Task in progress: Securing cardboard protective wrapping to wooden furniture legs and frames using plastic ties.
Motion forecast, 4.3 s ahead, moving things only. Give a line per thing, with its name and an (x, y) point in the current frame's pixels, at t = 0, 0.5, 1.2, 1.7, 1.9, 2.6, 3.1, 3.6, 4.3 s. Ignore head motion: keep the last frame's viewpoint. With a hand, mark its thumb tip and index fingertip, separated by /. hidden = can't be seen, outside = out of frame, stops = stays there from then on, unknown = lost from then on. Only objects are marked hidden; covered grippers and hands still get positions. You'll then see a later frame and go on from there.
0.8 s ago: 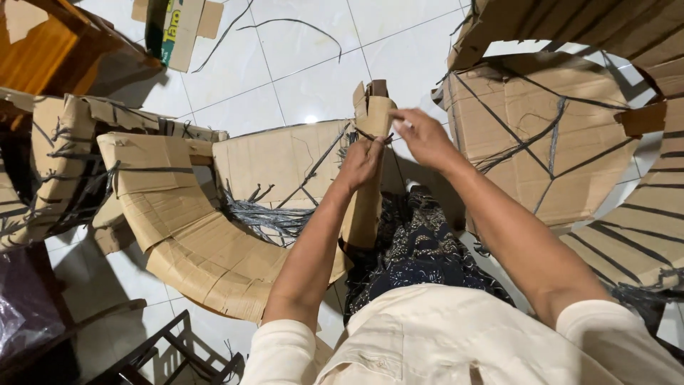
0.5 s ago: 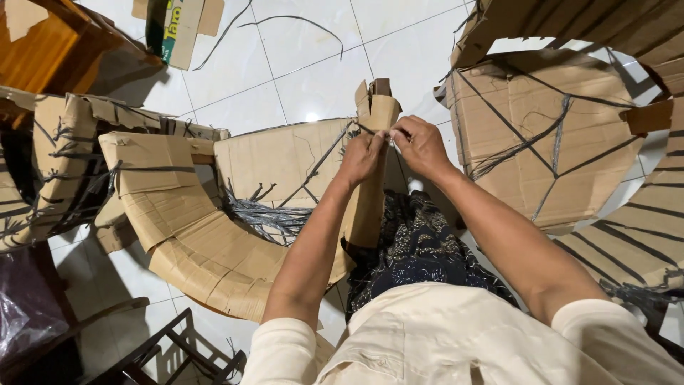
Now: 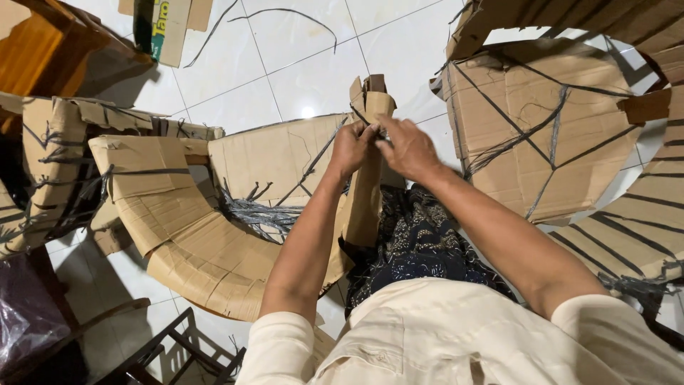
dark gray plastic tie string: (376, 130) (371, 124) (366, 140) (373, 142) (376, 134) (367, 142) (371, 136) (376, 139) (385, 134)
left hand: (374, 128)/(373, 141) (373, 119)/(369, 132) (352, 124)/(352, 116) (371, 146)/(370, 144) (369, 144)/(368, 142) (360, 143)/(356, 134) (362, 132)/(364, 140) (341, 128)/(344, 146) (381, 132)/(378, 132)
right hand: (380, 147)/(378, 120) (378, 139)/(377, 128) (376, 142)/(374, 143) (377, 140)/(378, 141) (377, 140)/(378, 141) (376, 146)/(374, 145) (387, 133)/(390, 135) (403, 131)/(403, 138) (401, 127)/(401, 134)

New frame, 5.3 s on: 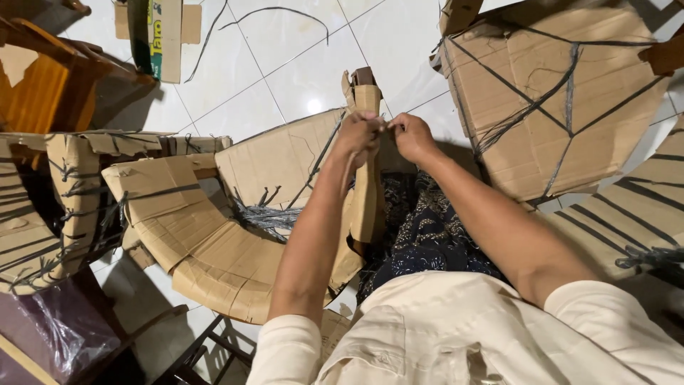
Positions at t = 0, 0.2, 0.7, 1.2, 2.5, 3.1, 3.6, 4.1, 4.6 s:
dark gray plastic tie string: (385, 126) (378, 132) (386, 126) (382, 125) (382, 126) (376, 115) (376, 119) (373, 123) (370, 125)
left hand: (382, 121)/(375, 117) (365, 132)/(364, 135) (373, 116)/(377, 117) (385, 134)/(387, 129) (367, 124)/(373, 120) (370, 127)/(374, 118) (368, 128)/(371, 118) (366, 128)/(365, 116) (359, 129)/(347, 113)
right hand: (395, 129)/(387, 132) (392, 123)/(392, 131) (395, 129)/(393, 135) (386, 121)/(386, 124) (389, 137)/(383, 138) (381, 121)/(367, 116) (382, 125)/(374, 122) (383, 124)/(380, 120) (384, 124)/(381, 121)

